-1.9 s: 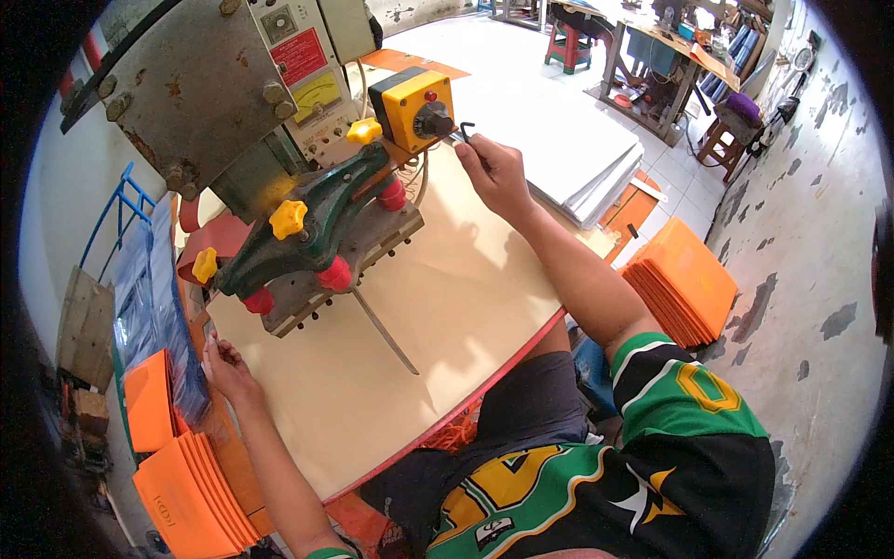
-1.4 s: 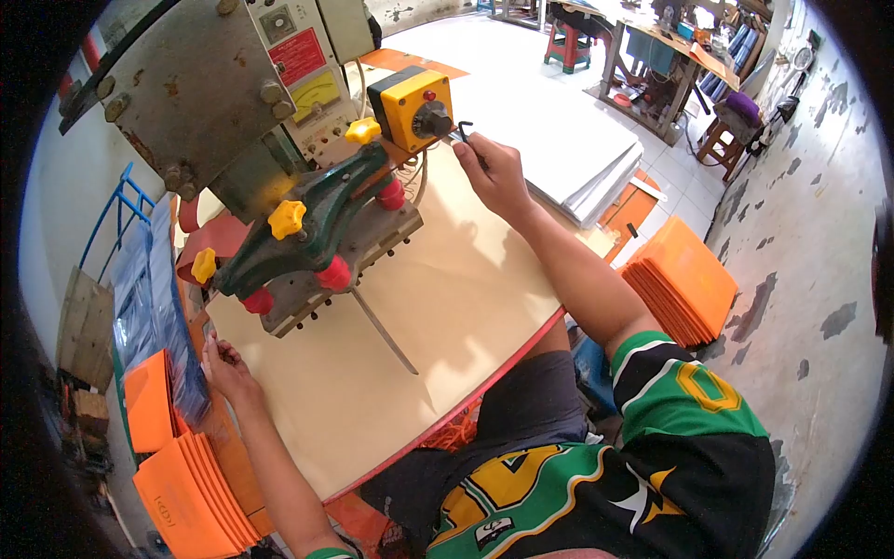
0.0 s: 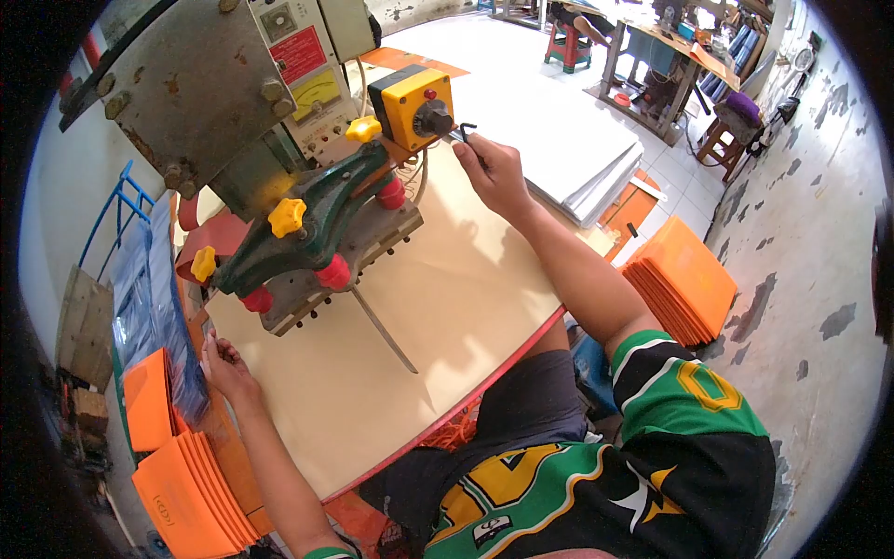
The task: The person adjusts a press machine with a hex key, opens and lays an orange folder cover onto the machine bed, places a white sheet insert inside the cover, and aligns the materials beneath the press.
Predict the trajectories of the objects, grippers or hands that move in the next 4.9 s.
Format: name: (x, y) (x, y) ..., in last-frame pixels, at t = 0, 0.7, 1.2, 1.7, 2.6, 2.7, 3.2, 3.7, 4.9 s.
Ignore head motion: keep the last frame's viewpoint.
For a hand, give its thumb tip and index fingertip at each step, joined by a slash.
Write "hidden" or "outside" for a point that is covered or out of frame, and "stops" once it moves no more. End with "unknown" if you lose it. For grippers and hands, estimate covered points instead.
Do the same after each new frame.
black L-shaped hex key: (468, 143) (473, 139) (485, 130) (479, 135) (462, 149) stops
left hand: (206, 336)/(212, 331) (207, 335)/(213, 329) (208, 333)/(214, 327) (209, 331)/(215, 326) (207, 329)/(212, 324) (208, 331)/(213, 326) (200, 335)/(205, 330) (167, 533)/(188, 541) unknown
right hand: (455, 145)/(471, 161) (461, 142)/(476, 161) (478, 132)/(477, 147) (470, 138)/(474, 143) (453, 158)/(459, 156) stops

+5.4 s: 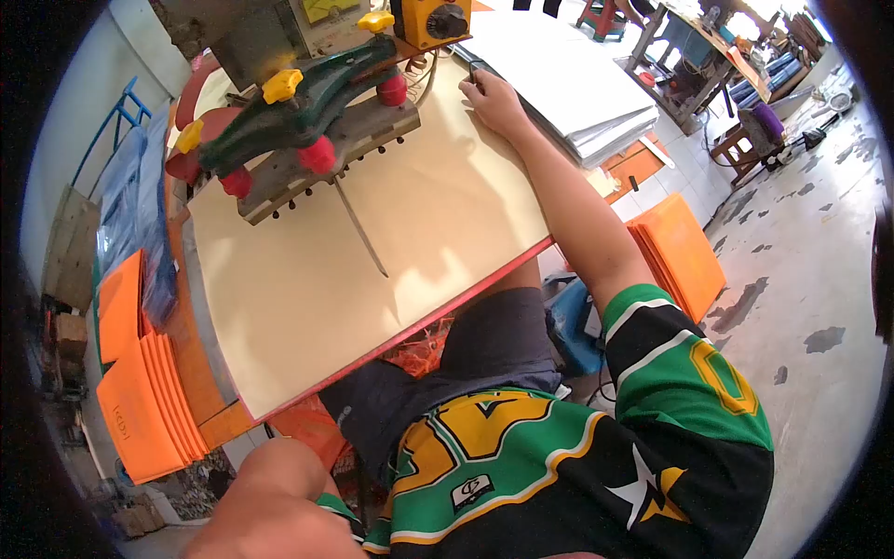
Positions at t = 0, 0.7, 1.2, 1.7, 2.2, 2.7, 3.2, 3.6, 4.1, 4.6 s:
black L-shaped hex key: (476, 78) (477, 79) (474, 77) (476, 77) (476, 79) (464, 81) (437, 71) (435, 68) (434, 64) (432, 60)
right hand: (460, 84)/(470, 87) (460, 85)/(469, 86) (460, 86)/(471, 87) (461, 86)/(469, 85) (462, 86)/(469, 85) (460, 90)/(463, 89) (428, 67)/(426, 68) (446, 80)/(437, 69) (473, 123)/(468, 108) (713, 88)/(696, 82)

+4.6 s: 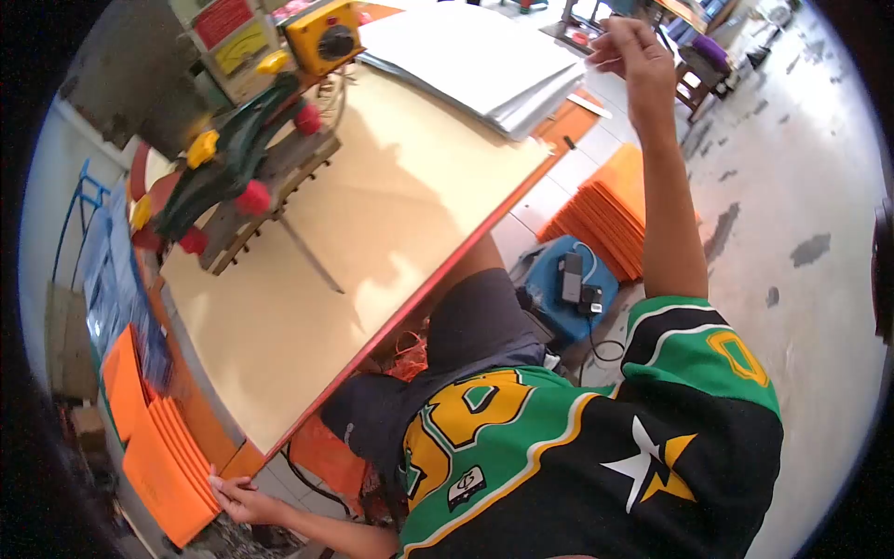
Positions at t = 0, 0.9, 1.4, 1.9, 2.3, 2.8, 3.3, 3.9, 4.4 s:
orange folder cover with gold emblem: (629, 182) (629, 182) (629, 182) (629, 182) (629, 182) (629, 182) (629, 182) (641, 200) (643, 201)
left hand: (212, 482)/(207, 467) (218, 423)/(221, 412) (221, 419)/(224, 414) stops
right hand: (617, 25)/(600, 25) (618, 200)/(635, 183) (597, 185)/(594, 174) (603, 188)/(600, 181) (600, 190)/(597, 181) (600, 187)/(595, 173) (600, 189)/(598, 179) (563, 208)/(566, 197) (602, 196)/(578, 199)

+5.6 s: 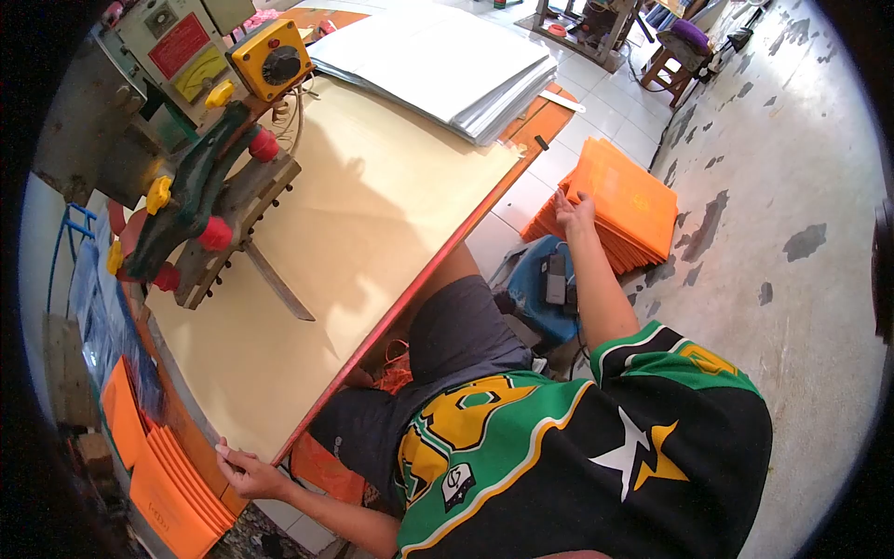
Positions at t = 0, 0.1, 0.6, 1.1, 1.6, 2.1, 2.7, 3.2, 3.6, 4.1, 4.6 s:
orange folder cover with gold emblem: (626, 196) (626, 196) (625, 195) (626, 196) (627, 195) (627, 194) (635, 188) (663, 144) (686, 93) (574, 88) (451, 207)
left hand: (217, 446)/(220, 440) (218, 447)/(220, 440) (218, 446)/(222, 439) (218, 446)/(222, 438) (218, 446)/(223, 439) (218, 446)/(222, 439) (217, 446)/(222, 439) (218, 446)/(221, 439) (218, 446)/(221, 439) (217, 454)/(220, 441) (389, 384)/(363, 344)
right hand: (579, 190)/(568, 200) (578, 190)/(566, 200) (585, 193)/(574, 202) (583, 195)/(572, 197) (581, 198)/(572, 198) (585, 193)/(577, 195) (609, 179)/(595, 179) (632, 156)/(628, 148) (679, 129)/(681, 113) (675, 131)/(651, 112) (558, 170)/(535, 170)

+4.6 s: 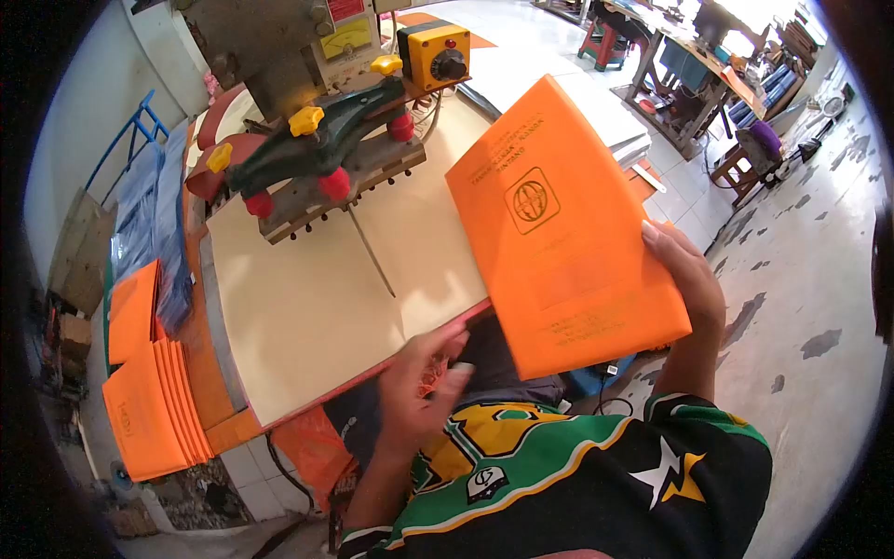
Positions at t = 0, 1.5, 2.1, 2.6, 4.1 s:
orange folder cover with gold emblem: (566, 235) (496, 231) (484, 229) (492, 247) (596, 268)
left hand: (465, 368)/(450, 327) (540, 400)/(521, 276) (518, 388)/(510, 275) (490, 391)/(468, 276) (460, 358)/(461, 338)
right hand: (653, 231)/(631, 227) (526, 248)/(506, 192) (523, 287)/(497, 211) (590, 248)/(556, 187) (747, 222)/(724, 196)

